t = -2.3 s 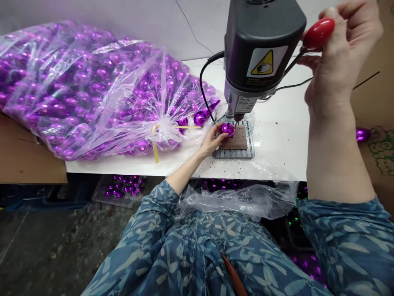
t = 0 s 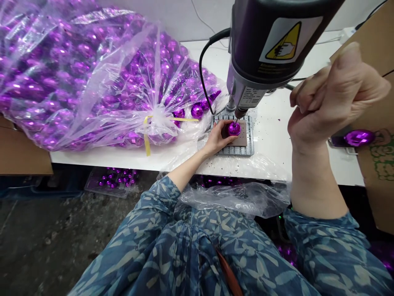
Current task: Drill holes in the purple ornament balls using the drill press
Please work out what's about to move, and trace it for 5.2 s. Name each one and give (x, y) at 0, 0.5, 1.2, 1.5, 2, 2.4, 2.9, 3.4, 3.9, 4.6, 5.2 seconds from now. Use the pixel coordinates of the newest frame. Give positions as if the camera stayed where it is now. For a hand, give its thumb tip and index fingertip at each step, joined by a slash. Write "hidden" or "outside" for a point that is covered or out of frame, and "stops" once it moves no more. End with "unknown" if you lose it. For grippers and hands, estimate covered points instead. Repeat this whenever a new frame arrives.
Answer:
shiny purple ornament: (234, 128) (234, 129) (233, 129) (234, 130) (234, 129) (234, 128) (234, 128) (233, 129) (233, 129) (218, 144) (223, 148)
drill press lever with red knob: (329, 95) (331, 90) (344, 57) (340, 55) (336, 75) (330, 87) (305, 114) (295, 122) (316, 107) (348, 15) (358, 9)
left hand: (239, 137)/(233, 123) (237, 137)/(233, 123) (240, 136)/(234, 122) (242, 136)/(233, 122) (238, 135)/(233, 123) (239, 135)/(233, 123) (238, 135)/(233, 124) (238, 135)/(233, 123) (238, 135)/(232, 123) (213, 143)/(217, 133) (228, 159)/(219, 139)
right hand: (362, 53)/(326, 102) (354, 37)/(314, 100) outside/(339, 53) outside/(350, 54) (390, 13)/(317, 81) (366, 43)/(312, 99) (310, 102)/(296, 126) (290, 121)/(290, 131) (317, 89)/(302, 117) outside/(346, 0) (266, 126)/(273, 127)

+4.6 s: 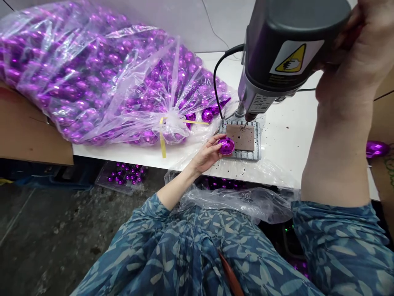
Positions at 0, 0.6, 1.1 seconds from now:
shiny purple ornament: (226, 146) (231, 150) (241, 159)
drill press lever with red knob: (349, 38) (358, 33) (358, 33)
left hand: (222, 145)/(226, 136) (235, 161)/(228, 142) (245, 171)/(237, 152)
right hand: outside/(347, 26) (274, 131)/(281, 132) (237, 169)/(244, 153)

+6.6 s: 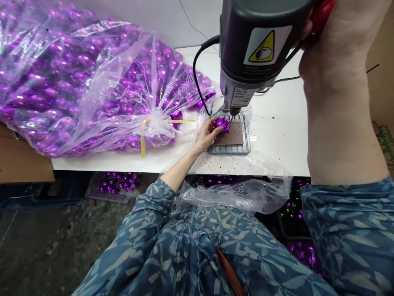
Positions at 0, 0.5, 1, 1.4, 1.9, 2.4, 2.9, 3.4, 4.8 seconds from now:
shiny purple ornament: (222, 126) (228, 126) (231, 129) (230, 129) (230, 129) (231, 129) (231, 129) (224, 139) hidden
drill press lever with red knob: hidden hidden (323, 17) (325, 46) (316, 81) (302, 102) (292, 113) (331, 32) (328, 34)
left hand: (223, 125)/(221, 118) (230, 132)/(226, 120) (233, 136)/(229, 121) (233, 136)/(229, 122) (233, 136)/(229, 122) (233, 136)/(229, 122) (233, 136)/(230, 122) (231, 147)/(226, 134) unknown

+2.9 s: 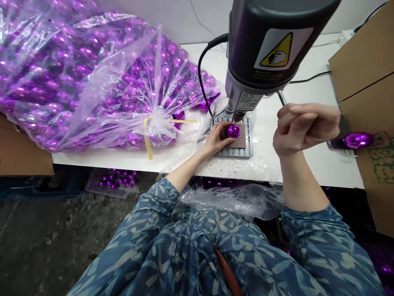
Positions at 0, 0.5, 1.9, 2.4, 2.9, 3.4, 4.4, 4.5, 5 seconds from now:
shiny purple ornament: (233, 131) (226, 141) hidden hidden hidden hidden hidden hidden hidden
shiny purple ornament: (205, 106) (205, 106) hidden (192, 116) (190, 118) (206, 126) (216, 131) (210, 134) (186, 115)
drill press lever with red knob: (300, 121) (347, 36) (350, 33) (348, 34) (347, 34) (351, 34) (350, 39) (353, 37) (345, 17)
left hand: (235, 139)/(233, 124) (233, 150)/(228, 136) unknown
right hand: (311, 114)/(291, 110) outside unknown

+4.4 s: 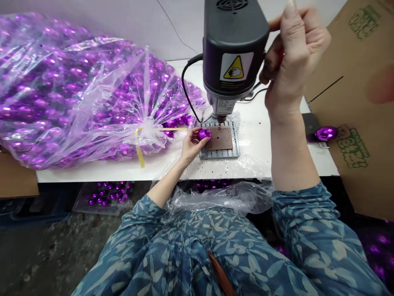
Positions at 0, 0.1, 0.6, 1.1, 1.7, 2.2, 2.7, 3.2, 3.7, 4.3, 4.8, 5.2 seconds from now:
shiny purple ornament: (204, 135) (200, 138) (176, 122) (183, 126) (184, 128) (183, 128) (182, 127) (185, 131) stops
drill press lever with red knob: (281, 58) (283, 56) (281, 41) (284, 45) stops
smartphone: (311, 127) (311, 127) (311, 127) (311, 127) (309, 127) (313, 124) (318, 119) (325, 112) (269, 160) (257, 161) (275, 159) (291, 165)
left hand: (209, 137)/(202, 130) (206, 142)/(199, 133) (181, 129)/(181, 116) (191, 133)/(187, 121) (191, 133)/(188, 124) (189, 133)/(187, 124) (187, 133)/(186, 126) (263, 171)/(266, 155) (234, 139)/(257, 140) (243, 140)/(263, 144) (262, 140)/(286, 151) (281, 155)/(295, 158)
right hand: outside/(275, 32) outside/(272, 35) outside/(270, 18) (304, 82)/(311, 82) (298, 121)/(310, 118) unknown

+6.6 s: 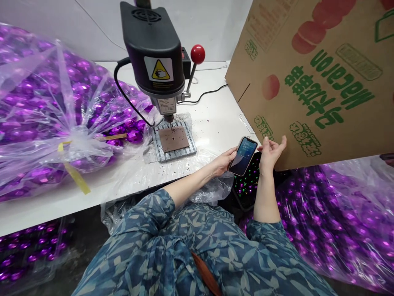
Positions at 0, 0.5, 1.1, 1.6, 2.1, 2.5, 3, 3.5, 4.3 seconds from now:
smartphone: (243, 156) (241, 150) (240, 150) (240, 149) (240, 150) (240, 150) (237, 145) stops
left hand: (238, 152)/(241, 147) (236, 147)/(238, 142) (235, 147)/(237, 142) (234, 147)/(237, 140) (235, 147)/(237, 141) (234, 147)/(236, 141) (231, 142)/(233, 135) stops
right hand: (265, 139)/(271, 134) (258, 145)/(251, 145) (252, 144)/(249, 142) (248, 145)/(247, 140) (247, 144)/(246, 141) (248, 145)/(246, 142) (246, 152)/(242, 149) (247, 156)/(243, 149) (246, 156)/(243, 149)

